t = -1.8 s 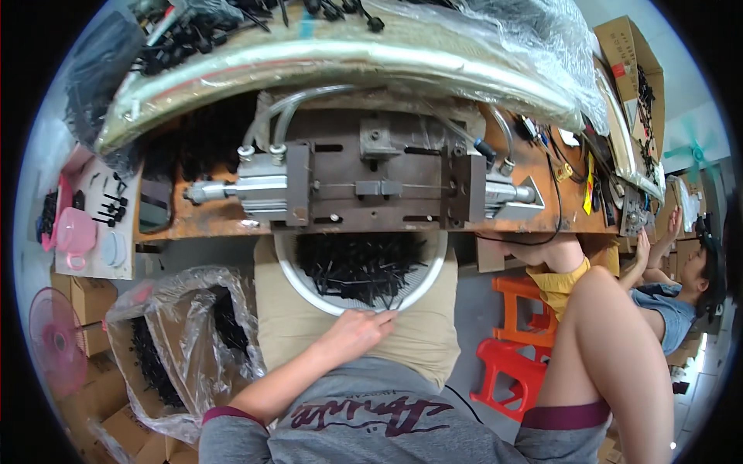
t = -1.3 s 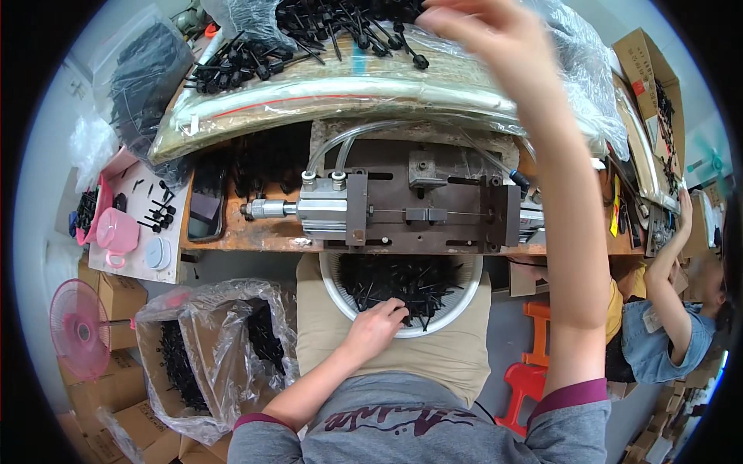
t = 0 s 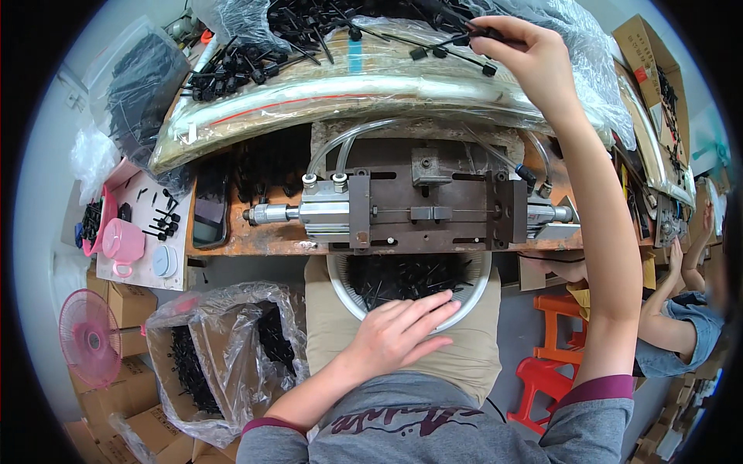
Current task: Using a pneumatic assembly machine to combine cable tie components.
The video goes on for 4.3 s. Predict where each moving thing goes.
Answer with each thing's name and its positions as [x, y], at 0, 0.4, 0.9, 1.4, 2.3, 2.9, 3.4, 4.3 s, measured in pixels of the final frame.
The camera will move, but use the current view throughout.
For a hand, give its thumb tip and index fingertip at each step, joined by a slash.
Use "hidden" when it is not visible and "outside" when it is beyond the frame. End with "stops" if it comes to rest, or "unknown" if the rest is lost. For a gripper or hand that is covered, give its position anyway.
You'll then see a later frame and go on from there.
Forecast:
black cable tie piece: hidden hidden [423, 85] [414, 221] [429, 200] [428, 199] [430, 215] hidden
black cable tie piece: hidden [472, 37] [453, 48] [549, 69] [507, 214] [497, 228] [460, 231] [451, 257]
black cable tie piece: hidden hidden hidden hidden [483, 228] [473, 242] [435, 252] [433, 254]
black cable tie piece: hidden hidden hidden [568, 59] [536, 202] [525, 216] [474, 237] [461, 238]
left hand: [443, 342]/[453, 304] [399, 205]/[375, 145] [419, 105]/[421, 73] [425, 269]/[427, 236] [431, 266]/[430, 249] [431, 264]/[430, 247] [464, 288]/[464, 267] [438, 291]/[456, 263]
right hand: [479, 43]/[476, 27] [490, 67]/[484, 45] [477, 76]/[465, 55] [558, 101]/[545, 71] [517, 243]/[513, 207] [504, 256]/[501, 222] [462, 270]/[468, 237] [459, 266]/[466, 235]

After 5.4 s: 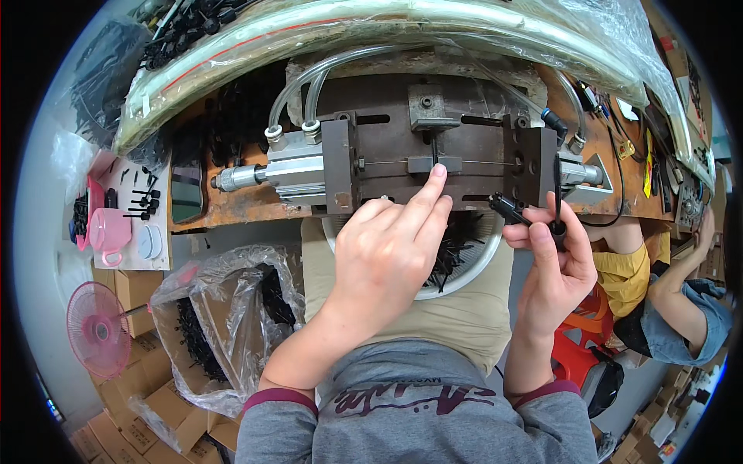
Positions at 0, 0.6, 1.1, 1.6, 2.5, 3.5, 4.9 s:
black cable tie piece: [434, 151] [436, 168] hidden hidden hidden hidden hidden
black cable tie piece: [513, 212] [494, 247] [436, 161] [436, 150] hidden hidden hidden
black cable tie piece: [557, 200] [542, 213] [541, 199] [553, 226] [435, 149] hidden hidden
left hand: [430, 230]/[437, 205] [468, 286]/[477, 213] [434, 240]/[436, 220] [436, 230]/[437, 209] [438, 326]/[436, 287] [429, 323]/[426, 306] [406, 241]/[425, 213]
right hand: [537, 229]/[550, 192] [520, 249]/[526, 206] [556, 227]/[544, 188] [540, 277]/[553, 252] [444, 230]/[443, 211] outside [460, 247]/[462, 206]

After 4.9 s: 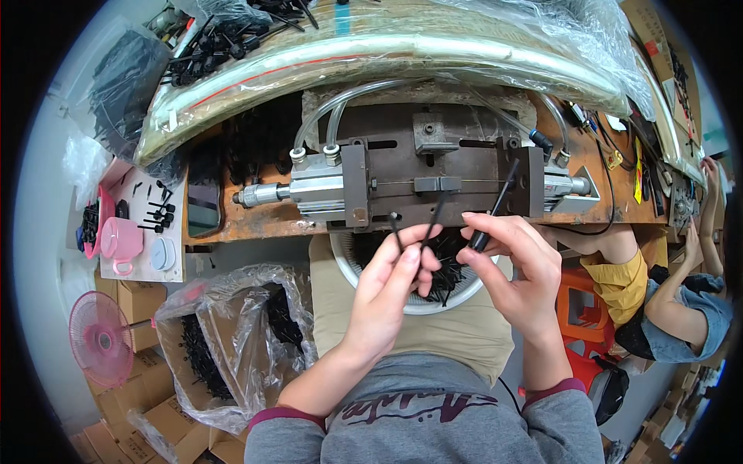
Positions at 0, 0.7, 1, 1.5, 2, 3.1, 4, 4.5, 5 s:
black cable tie piece: [495, 206] [440, 178] [438, 169] [438, 170] [441, 210] hidden hidden hidden hidden
black cable tie piece: [431, 226] [368, 228] [363, 230] [361, 235] [409, 244] [434, 192] hidden hidden hidden
black cable tie piece: [398, 239] [347, 260] [345, 259] [340, 266] [382, 268] [379, 243] [360, 264] [363, 266] [373, 271]
bunch of black cable tie pieces: hidden hidden hidden hidden hidden hidden hidden outside [352, 15]
left hand: [414, 251]/[430, 228] [368, 252]/[390, 246] [368, 254]/[386, 250] [369, 256]/[385, 252] [408, 261]/[427, 253] [392, 308]/[377, 268] [372, 314]/[358, 287] [377, 317]/[364, 289] [388, 325]/[376, 297]
right hand: [463, 256]/[463, 218] [452, 254]/[448, 230] [452, 249]/[449, 226] [454, 247]/[450, 226] [439, 301]/[432, 275] [383, 99]/[399, 80] [265, 1]/outside [255, 25]/[276, 0] [331, 25]/outside

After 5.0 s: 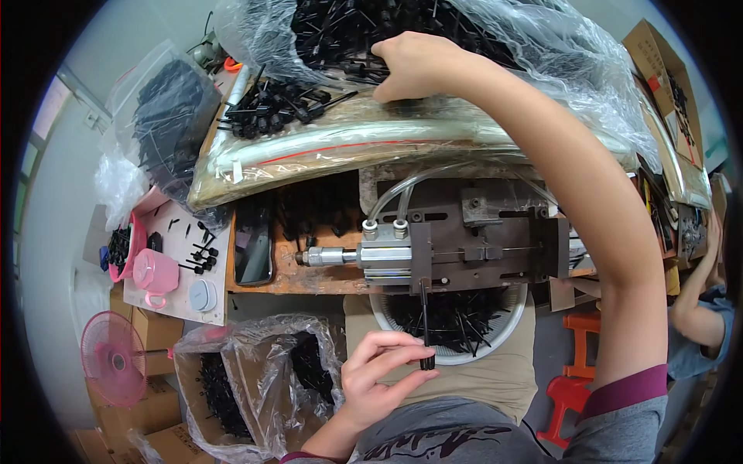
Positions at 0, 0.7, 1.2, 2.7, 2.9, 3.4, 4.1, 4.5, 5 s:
black cable tie piece: [425, 328] [485, 279] [476, 242] hidden hidden hidden hidden hidden hidden
bunch of black cable tie pieces: [401, 84] [474, 85] stops
black cable tie piece: hidden hidden [538, 88] [506, 268] [486, 243] [485, 238] [497, 270] hidden hidden
black cable tie piece: hidden hidden hidden [561, 110] [547, 102] [580, 97] [540, 299] [528, 319] [524, 321]
left hand: [435, 374]/[429, 350] [482, 332]/[491, 310] [478, 307]/[480, 291] [494, 318]/[494, 294] [488, 307]/[484, 289] [482, 302]/[482, 285] [507, 348]/[521, 324] [500, 377]/[508, 357] [492, 381]/[499, 360]
right hand: [386, 95]/[385, 60] [511, 111]/[512, 83] [554, 78]/[549, 68] [546, 169]/[540, 159] [553, 103]/[554, 97] [580, 97]/[582, 92] [539, 283]/[533, 289] [541, 270]/[523, 282] [542, 281]/[518, 293]

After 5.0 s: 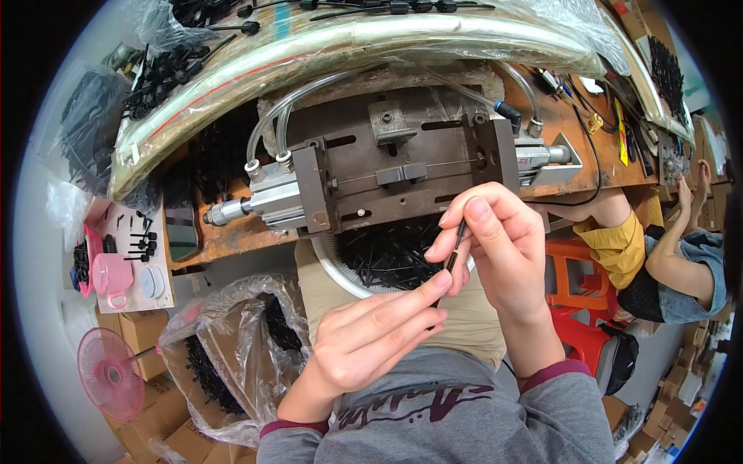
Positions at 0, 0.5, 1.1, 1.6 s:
left hand: [437, 330]/[436, 306] [437, 330]/[438, 305] [432, 330]/[433, 308] [429, 317]/[429, 294]
right hand: [477, 200]/[448, 218] [479, 208]/[449, 221] [465, 229]/[439, 240] [444, 245]/[429, 252]

